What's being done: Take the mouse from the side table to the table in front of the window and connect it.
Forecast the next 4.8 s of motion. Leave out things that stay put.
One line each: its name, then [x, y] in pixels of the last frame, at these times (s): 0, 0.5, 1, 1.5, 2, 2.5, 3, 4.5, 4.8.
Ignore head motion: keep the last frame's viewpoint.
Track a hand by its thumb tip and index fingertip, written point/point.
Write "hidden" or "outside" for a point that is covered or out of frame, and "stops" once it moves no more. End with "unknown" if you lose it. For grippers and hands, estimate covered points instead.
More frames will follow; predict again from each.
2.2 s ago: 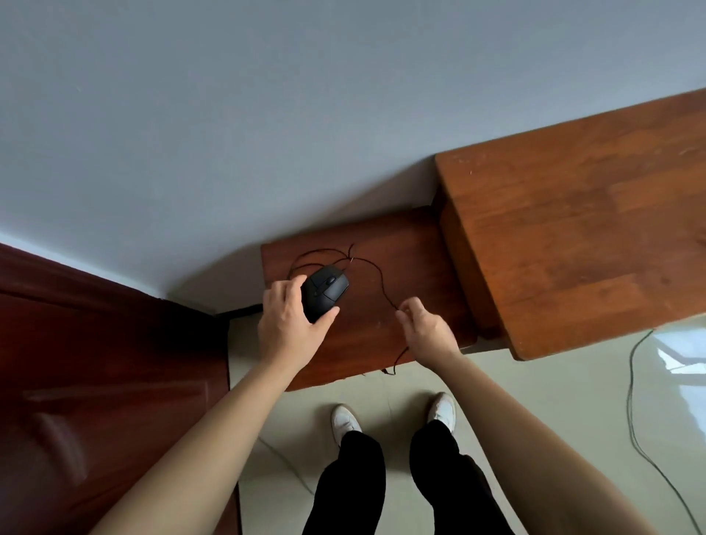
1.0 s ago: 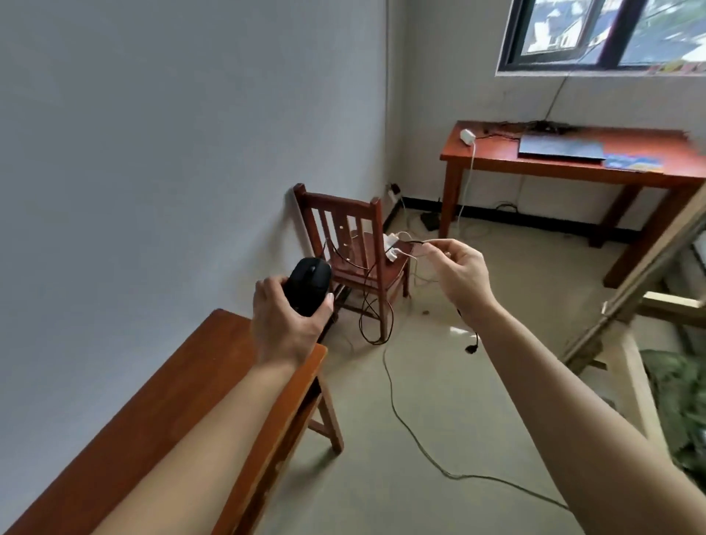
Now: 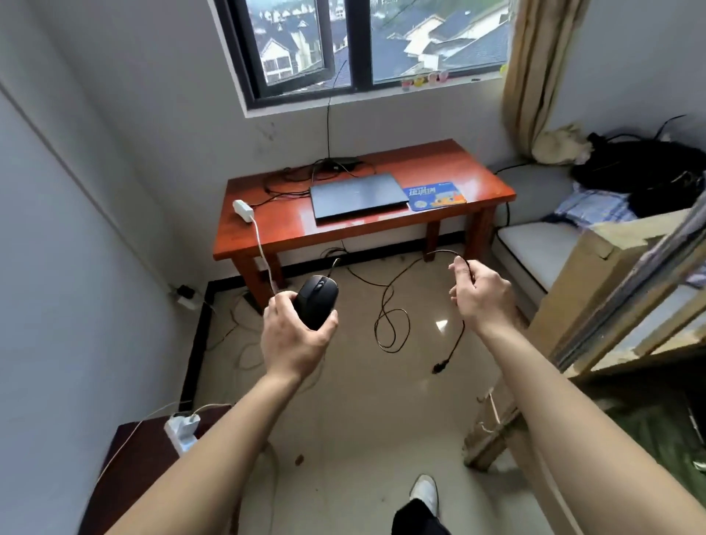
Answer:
black wired mouse: [316, 300] [379, 160] [412, 116] [418, 119] [429, 183] [430, 185] [434, 187] hidden hidden
mouse cable with USB plug: [440, 366] [460, 192] [459, 129] [456, 113] [448, 178] [448, 176] [439, 146] [315, 174] [309, 191]
left hand: [335, 312]/[298, 300] [391, 169]/[364, 158] [421, 124]/[405, 116] [426, 125]/[408, 123] [438, 184]/[418, 188] [440, 184]/[420, 190] [422, 175]/[406, 187] [315, 167]/[312, 164] [310, 193]/[307, 195]
right hand: [460, 258]/[453, 281] [484, 117]/[475, 141] [484, 68]/[472, 88] [461, 70]/[452, 86] [458, 157]/[462, 167] [460, 178]/[458, 177] [453, 150]/[453, 152] [342, 163]/[338, 161] [323, 170]/[314, 163]

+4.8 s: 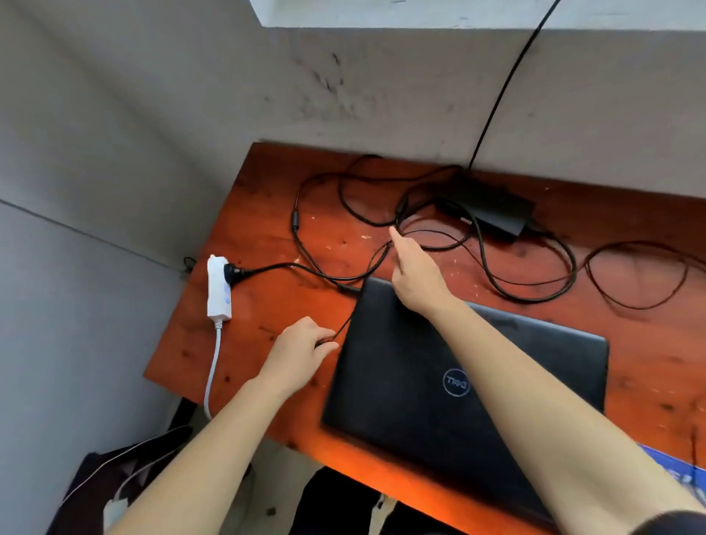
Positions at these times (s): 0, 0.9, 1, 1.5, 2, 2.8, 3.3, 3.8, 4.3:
mouse cable with USB plug: [332, 338] [312, 338] [309, 338] [322, 340] [324, 337] stops
left hand: [335, 342]/[333, 329] [317, 334]/[307, 330] [317, 334]/[303, 320] [321, 337]/[331, 325] [321, 339]/[327, 330] [327, 336]/[333, 329] [328, 335]/[334, 330] [328, 335]/[335, 329] [330, 338]/[337, 323]
right hand: [403, 264]/[395, 225] [376, 332]/[394, 307] stops

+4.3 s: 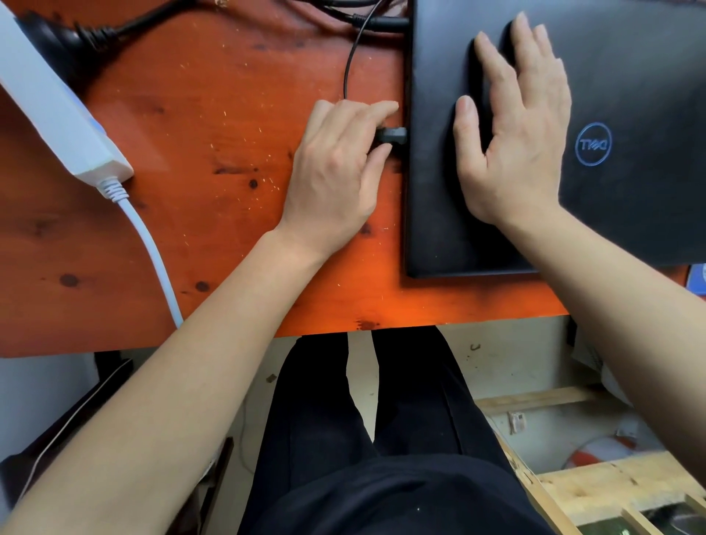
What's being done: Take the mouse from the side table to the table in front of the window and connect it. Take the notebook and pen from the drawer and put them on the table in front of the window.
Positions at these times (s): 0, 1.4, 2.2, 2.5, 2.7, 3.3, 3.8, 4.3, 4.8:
mouse cable with USB plug: [392, 136] [404, 136] [542, 256] [542, 256] [542, 256] hidden hidden hidden hidden
left hand: [378, 144]/[381, 110] [379, 142]/[374, 123] unknown

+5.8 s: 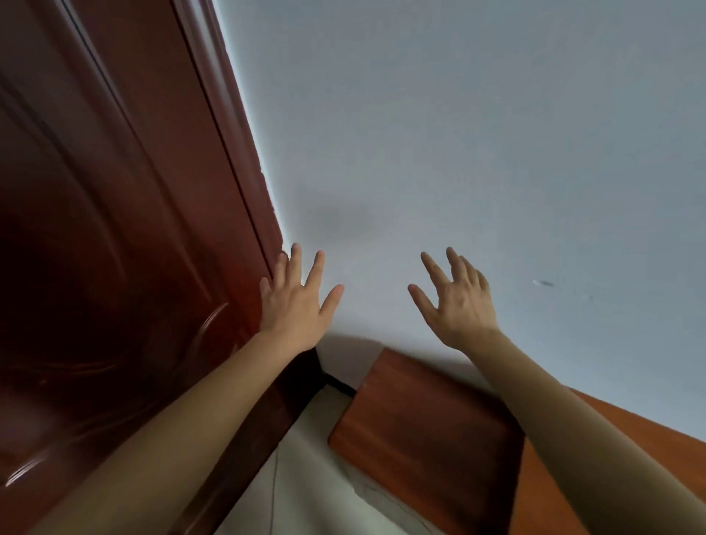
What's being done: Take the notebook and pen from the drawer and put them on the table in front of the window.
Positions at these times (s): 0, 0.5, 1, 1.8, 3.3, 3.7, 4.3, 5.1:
wooden drawer: hidden [376, 483] [376, 483] [388, 491] [381, 529] [379, 523] stops
black capped pen: hidden hidden hidden hidden outside outside outside [430, 474]
left hand: [336, 285]/[316, 251] [342, 277]/[344, 238] [363, 371]/[365, 337] [346, 453]/[348, 452] [331, 488]/[323, 485] stops
right hand: [415, 288]/[428, 257] [418, 317]/[462, 292] [434, 418]/[479, 397] [416, 515]/[463, 533] outside outside outside [403, 523]/outside

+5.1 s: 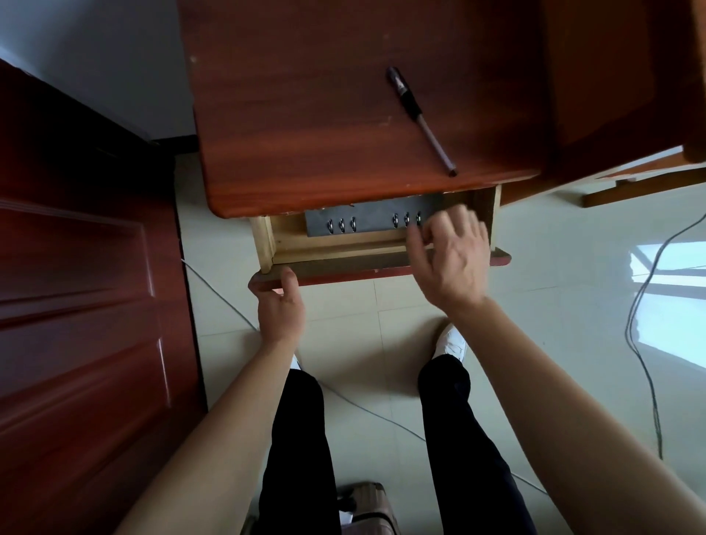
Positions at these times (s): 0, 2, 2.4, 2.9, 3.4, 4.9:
wooden drawer: [375, 252] [475, 241] [375, 261] [388, 256] [433, 197] [460, 202]
black capped pen: [421, 120] [421, 120] [421, 120] [421, 120] [421, 120] [551, 123]
gray ring-bound notebook: [370, 215] [319, 203] [318, 159] [315, 159] [315, 159] [308, 194]
left hand: [284, 271]/[271, 276] [293, 292]/[301, 304] [282, 269]/[296, 279] [275, 267]/[282, 267] [212, 212]/[277, 190] [266, 186]/[256, 175]
right hand: [414, 223]/[431, 232] [423, 207]/[398, 221] [425, 200]/[436, 193] [473, 263]/[463, 247] [456, 210]/[458, 182] [518, 116]/[502, 133]

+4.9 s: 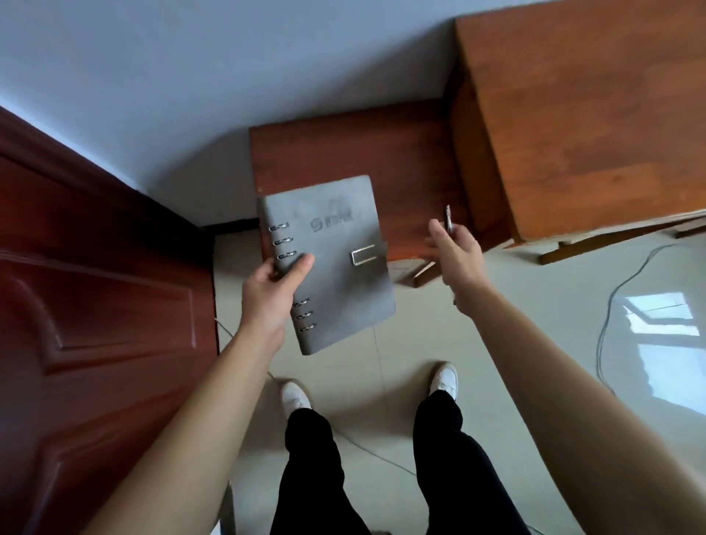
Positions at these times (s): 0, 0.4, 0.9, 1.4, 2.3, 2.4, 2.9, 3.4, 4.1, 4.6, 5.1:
black capped pen: [449, 226] [578, 288] outside outside outside outside hidden hidden outside outside outside
gray ring-bound notebook: [328, 263] [438, 252] outside outside outside outside outside outside outside outside outside
left hand: [312, 261]/[307, 256] [406, 211]/[410, 207] outside outside outside unknown
right hand: [432, 224]/[428, 230] [587, 226]/[531, 230] outside outside outside unknown

